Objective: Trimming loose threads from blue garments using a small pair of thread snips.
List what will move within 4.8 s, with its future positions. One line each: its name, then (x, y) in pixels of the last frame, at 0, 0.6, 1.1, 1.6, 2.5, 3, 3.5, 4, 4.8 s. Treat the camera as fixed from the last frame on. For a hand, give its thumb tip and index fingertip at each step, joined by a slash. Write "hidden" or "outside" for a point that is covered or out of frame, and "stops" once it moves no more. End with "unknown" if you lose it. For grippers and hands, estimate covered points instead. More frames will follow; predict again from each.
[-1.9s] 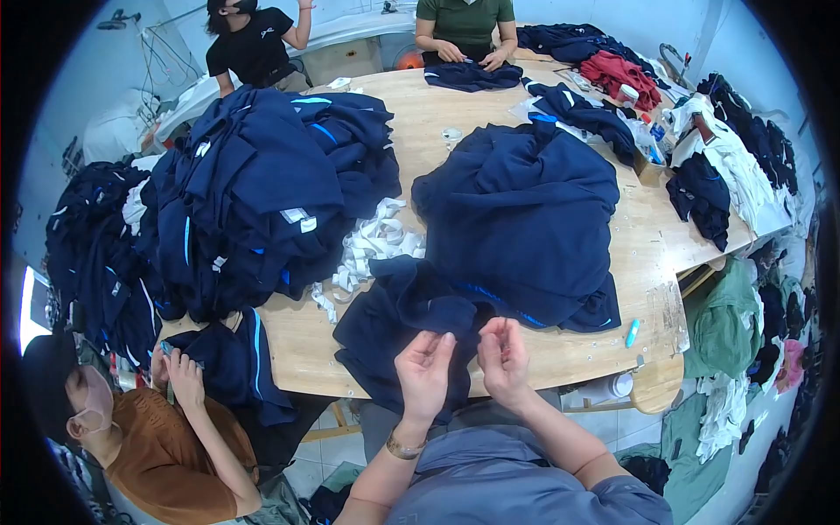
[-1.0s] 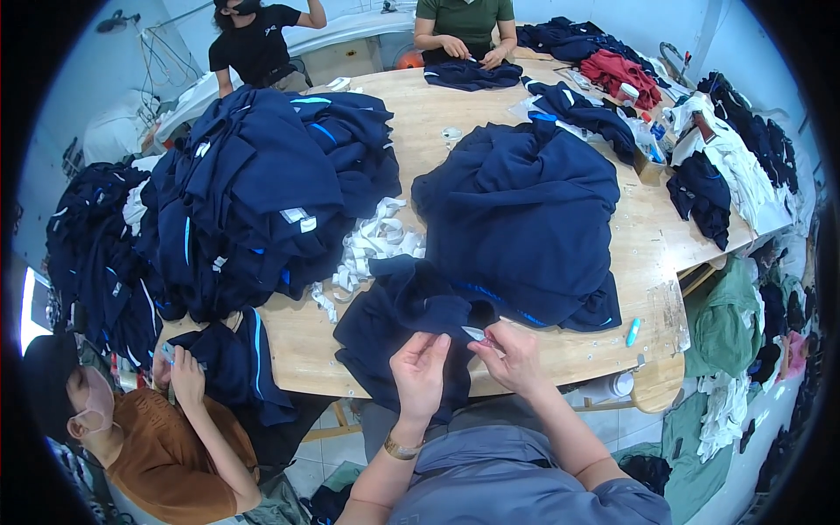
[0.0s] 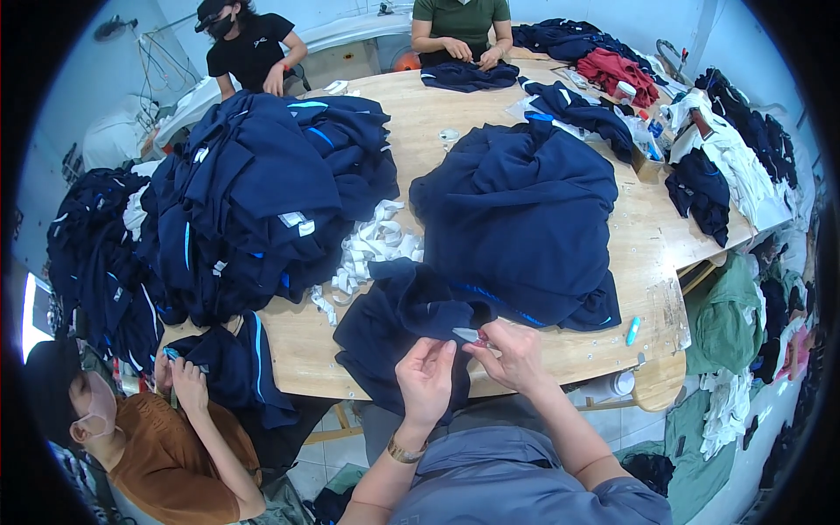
navy blue shirt: (400, 328) (398, 326) (397, 324) (398, 324) (399, 325) (398, 327) (397, 330) (397, 330) (409, 299)
red thread snips: (474, 337) (463, 343) (470, 341) (469, 341) (506, 288) (480, 316) (470, 347) (502, 302) (492, 301)
left hand: (452, 346)/(454, 338) (435, 339)/(437, 322) (425, 334)/(427, 316) (427, 335)/(427, 316) (434, 337)/(434, 316) (433, 337)/(443, 321) (409, 332)/(452, 332) (457, 334)/(463, 320) (440, 318)/(443, 323)
right hand: (468, 349)/(487, 342) (453, 344)/(469, 333) (457, 356)/(481, 349) (458, 354)/(482, 346) (490, 300)/(477, 307) (460, 320)/(462, 304) (462, 339)/(460, 319) (480, 321)/(476, 328) (477, 310)/(476, 311)

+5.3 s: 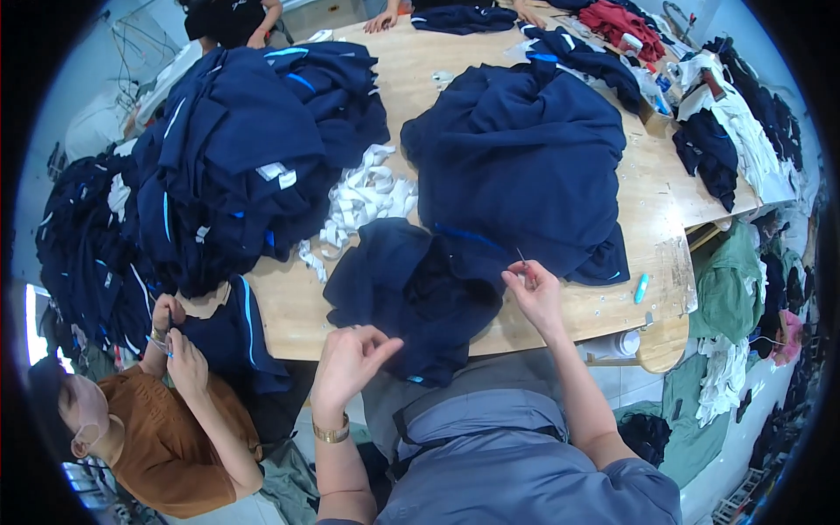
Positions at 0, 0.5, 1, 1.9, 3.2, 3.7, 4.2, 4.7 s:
red thread snips: (525, 266) (511, 280) (468, 301) (446, 307) (455, 330) (452, 330) (457, 319) (456, 316)
left hand: (402, 352)/(383, 358) (399, 307)/(372, 295) (434, 351)/(420, 340) (444, 345)/(421, 327) (425, 329)/(419, 336) (428, 330)/(418, 336) (423, 332)/(417, 335) (422, 336)/(419, 338)
right hand: (505, 274)/(511, 271) (488, 288)/(504, 267) (459, 314)/(462, 311) (432, 324)/(453, 325) (452, 340)/(476, 325) (450, 345)/(472, 325) (459, 330)/(476, 318) (456, 324)/(475, 317)

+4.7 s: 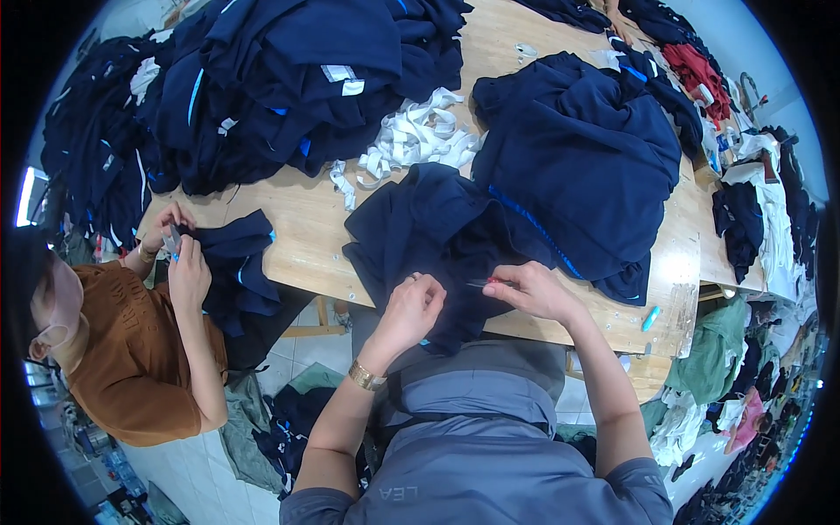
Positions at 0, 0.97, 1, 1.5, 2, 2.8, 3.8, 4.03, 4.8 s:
navy blue shirt: (436, 247) (435, 248) (435, 248) (436, 247) (432, 248) (444, 250) (469, 253) (475, 264) (470, 276)
red thread snips: (486, 283) (473, 299) (473, 299) (471, 300) (502, 267) (489, 295) (619, 239) (623, 231) (569, 239)
left hand: (442, 294)/(437, 295) (441, 295)/(435, 296) (441, 295)/(435, 296) (441, 297)/(436, 296) (451, 296)/(461, 283) (415, 262)/(421, 260) (346, 246)/(358, 246) (307, 218)/(347, 217) (486, 253)/(476, 238)
right hand: (486, 292)/(502, 290) (459, 313)/(487, 302) (460, 312)/(488, 301) (457, 315)/(483, 304) (505, 269)/(516, 283) (488, 299)/(505, 298) (595, 240)/(603, 244) (616, 232)/(617, 233) (546, 232)/(556, 247)

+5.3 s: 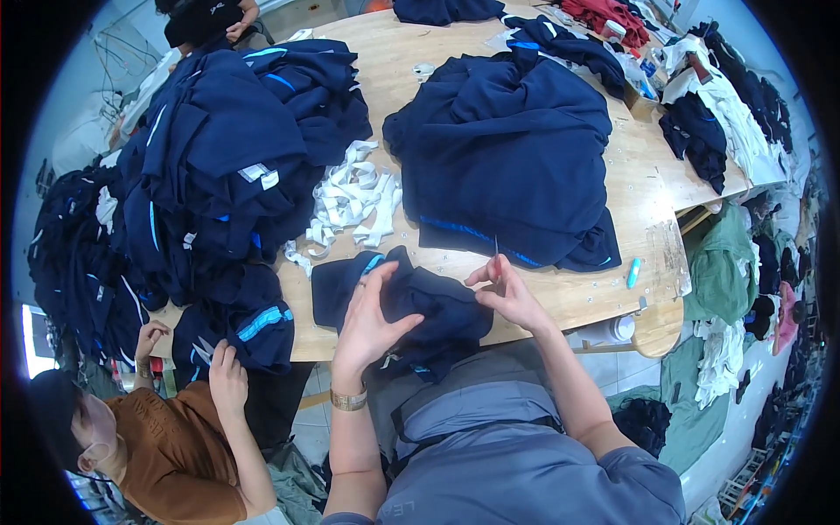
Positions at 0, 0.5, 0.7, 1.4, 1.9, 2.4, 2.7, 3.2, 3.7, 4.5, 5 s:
navy blue shirt: (419, 311) (414, 325) (412, 323) (405, 323) (414, 323) (398, 317) (414, 324) (408, 317) (402, 323) (399, 312) (397, 317)
red thread snips: (497, 260) (519, 260) (505, 256) (532, 235) (503, 241) (531, 253) (538, 257) (455, 253) (477, 239) (453, 266) (480, 266)
left hand: (419, 315)/(396, 272) (461, 300)/(449, 287) (446, 297)/(438, 292) (430, 308)/(422, 299) (422, 290)/(428, 266) (479, 313)/(461, 294) (443, 304)/(439, 289) (437, 309)/(430, 288) (425, 308)/(425, 292) (414, 309)/(419, 270) (408, 308)/(415, 282)
right hand: (476, 295)/(478, 272) (492, 285)/(508, 274) (481, 284)/(498, 275) (490, 249)/(512, 247) (468, 259)/(487, 259) (497, 261)/(514, 264) (510, 262)/(523, 266) (431, 286)/(452, 278) (444, 267)/(471, 261) (431, 293)/(452, 276) (463, 281)/(477, 280)

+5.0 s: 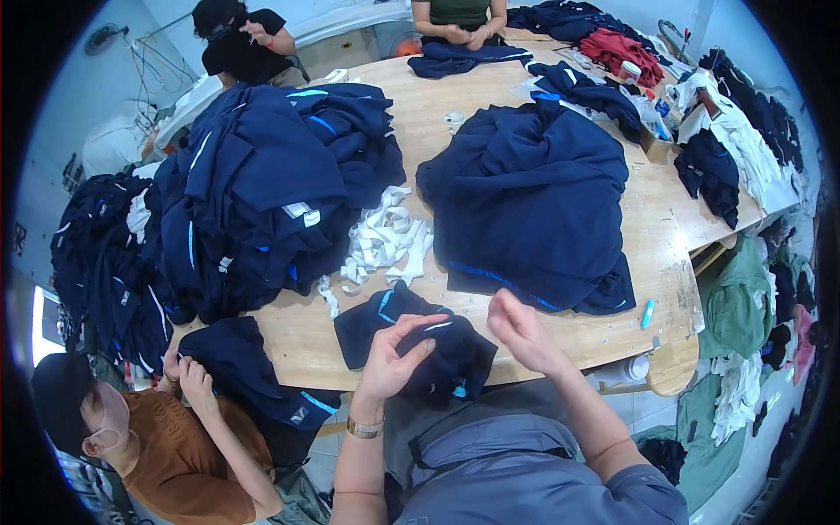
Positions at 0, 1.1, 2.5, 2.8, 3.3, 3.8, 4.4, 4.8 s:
red thread snips: (503, 308) (474, 338) (492, 304) (529, 277) (515, 284) (504, 274) (526, 262) (503, 282)
left hand: (436, 344)/(444, 321) (439, 354)/(455, 330) (451, 347)/(445, 314) (456, 352)/(443, 321) (443, 327)/(439, 321) (449, 331)/(442, 314) (440, 325)/(443, 306) (442, 326)/(443, 304)
right hand: (487, 321)/(500, 321) (471, 352)/(494, 337) (462, 334)/(485, 317) (490, 308)/(512, 294) (485, 313)/(502, 292) (459, 301)/(485, 287) (477, 288)/(504, 278) (467, 309)/(490, 293)

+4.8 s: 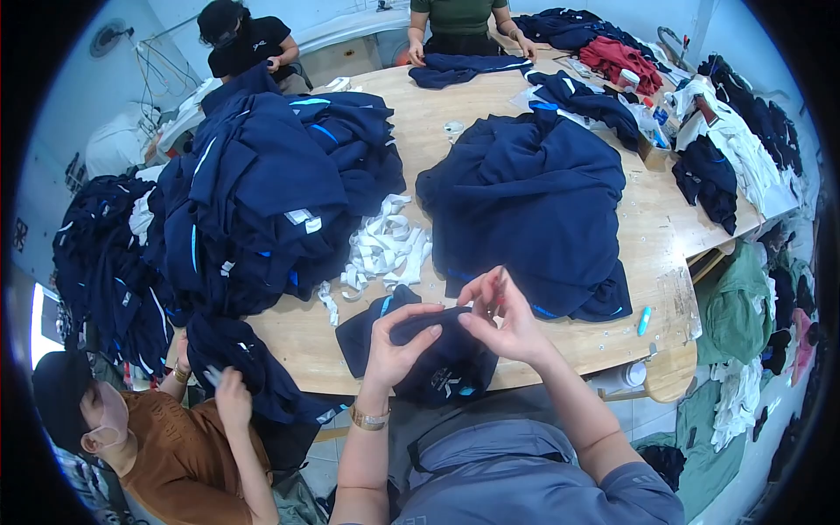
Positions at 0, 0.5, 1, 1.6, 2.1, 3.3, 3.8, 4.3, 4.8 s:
red thread snips: (499, 289) (496, 316) (476, 323) (473, 330) (474, 333) (519, 289) (498, 293) (529, 273) (497, 299)
left hand: (439, 331)/(441, 310) (439, 334)/(442, 315) (435, 336)/(440, 319) (437, 339)/(444, 323) (441, 345)/(448, 327) (434, 322)/(431, 317) (417, 312)/(434, 308) (454, 339)/(436, 331) (453, 335)/(443, 325)
right hand: (463, 315)/(486, 299) (465, 336)/(490, 323) (475, 335)/(497, 323) (470, 345)/(495, 330) (470, 349)/(493, 333) (489, 315)/(504, 288) (465, 319)/(475, 296) (482, 291)/(510, 290) (464, 315)/(480, 301)

